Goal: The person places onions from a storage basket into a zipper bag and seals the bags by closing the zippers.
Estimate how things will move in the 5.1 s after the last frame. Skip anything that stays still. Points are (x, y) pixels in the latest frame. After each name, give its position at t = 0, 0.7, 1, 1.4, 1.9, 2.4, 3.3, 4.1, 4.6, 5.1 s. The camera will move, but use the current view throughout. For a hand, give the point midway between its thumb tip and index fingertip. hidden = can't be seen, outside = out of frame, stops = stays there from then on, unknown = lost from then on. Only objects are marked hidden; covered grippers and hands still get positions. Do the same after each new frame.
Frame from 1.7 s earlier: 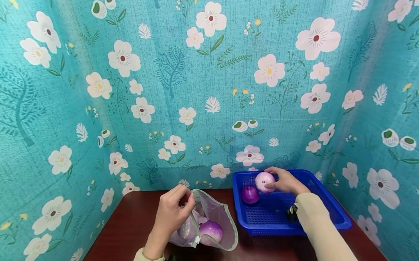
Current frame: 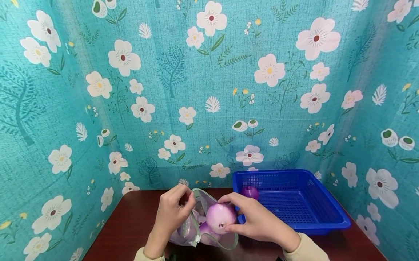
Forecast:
pale purple onion: (221, 217) (214, 227) (212, 226) (210, 228) (204, 226) (199, 225) stops
right hand: (225, 217) (216, 227) (215, 226) (211, 229) (215, 228) (215, 225) (230, 201) (247, 179) (248, 186) (252, 192)

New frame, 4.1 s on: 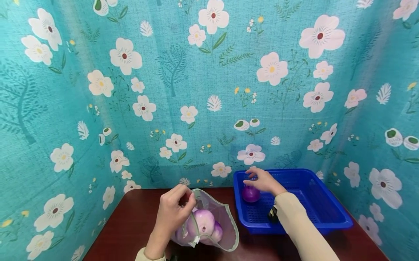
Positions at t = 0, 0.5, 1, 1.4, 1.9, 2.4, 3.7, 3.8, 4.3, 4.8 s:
dark purple onion: (251, 194) (251, 194) (250, 195) (249, 193) (250, 194) (253, 191) (246, 202) (245, 205) (235, 217) (224, 221)
right hand: (248, 178) (249, 186) (254, 191) (255, 194) (255, 195) (257, 192) (250, 202) (249, 205) (239, 219) (224, 223)

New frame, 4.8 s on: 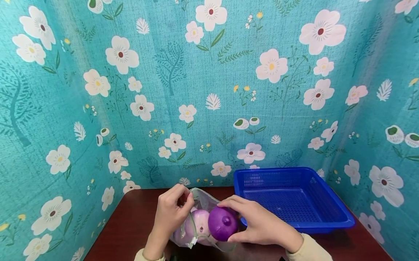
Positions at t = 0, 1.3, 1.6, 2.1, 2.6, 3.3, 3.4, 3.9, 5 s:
dark purple onion: (223, 223) (197, 211) (196, 211) (197, 205) (196, 200) (196, 200) (197, 200) (191, 210) (191, 210)
right hand: (224, 224) (209, 210) (206, 209) (207, 208) (205, 208) (205, 209) (205, 211) (210, 210) (226, 213)

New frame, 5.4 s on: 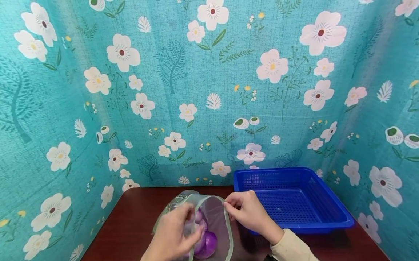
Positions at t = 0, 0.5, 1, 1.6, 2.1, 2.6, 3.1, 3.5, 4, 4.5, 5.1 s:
pale purple onion: (201, 222) (201, 222) (191, 235) (187, 217) (186, 205) (186, 200) (196, 197) (197, 196) (201, 200) (205, 205) (206, 204)
dark purple onion: (195, 205) (195, 205) (194, 212) (213, 227) (223, 247) (220, 241) (215, 233) (214, 234) (215, 225) (219, 227) (219, 225)
clear zipper bag with green seal: (202, 223) (199, 226) (201, 223) (203, 216) (203, 218) (202, 215) (200, 214) (200, 214) (199, 211) (202, 212) (203, 212)
left hand: (202, 221) outside (191, 258) (176, 232) (168, 205) (170, 190) (169, 186) (168, 185) (159, 182) (160, 188) (164, 190)
right hand: (227, 207) (231, 203) (236, 198) (241, 182) (245, 173) (244, 171) (243, 175) (241, 176) (247, 172) stops

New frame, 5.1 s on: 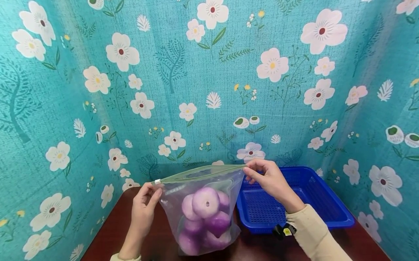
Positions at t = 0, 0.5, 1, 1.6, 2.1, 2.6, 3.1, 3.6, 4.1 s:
pale purple onion: (206, 202) (207, 201) (206, 211) (208, 215) (209, 216) (209, 216) (210, 215) (211, 213) (212, 211)
dark purple onion: (217, 223) (218, 222) (216, 233) (216, 236) (216, 236) (216, 237) (217, 236) (218, 234) (218, 232)
left hand: (164, 189) (167, 191) (170, 190) (174, 189) (168, 182) stops
right hand: (248, 170) (246, 167) (200, 177) (172, 181) (172, 182) (173, 181) (176, 181) (182, 181) (189, 180)

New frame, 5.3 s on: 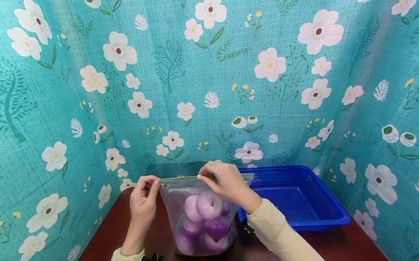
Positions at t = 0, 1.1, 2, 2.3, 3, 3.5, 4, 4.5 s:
pale purple onion: (209, 204) (206, 204) (204, 203) (203, 203) (202, 202) (200, 203) (199, 206) (199, 213)
dark purple onion: (216, 228) (213, 226) (212, 226) (211, 226) (210, 225) (207, 226) (207, 229) (209, 241)
clear zipper bag with green seal: (203, 214) (199, 213) (198, 213) (197, 212) (196, 212) (194, 212) (193, 215) (192, 216)
left hand: (162, 181) (156, 182) (153, 183) (152, 183) (150, 183) (149, 183) (153, 191) (149, 192)
right hand: (202, 178) (216, 176) (229, 175) (233, 174) (240, 173) (238, 174) (236, 182) (236, 182)

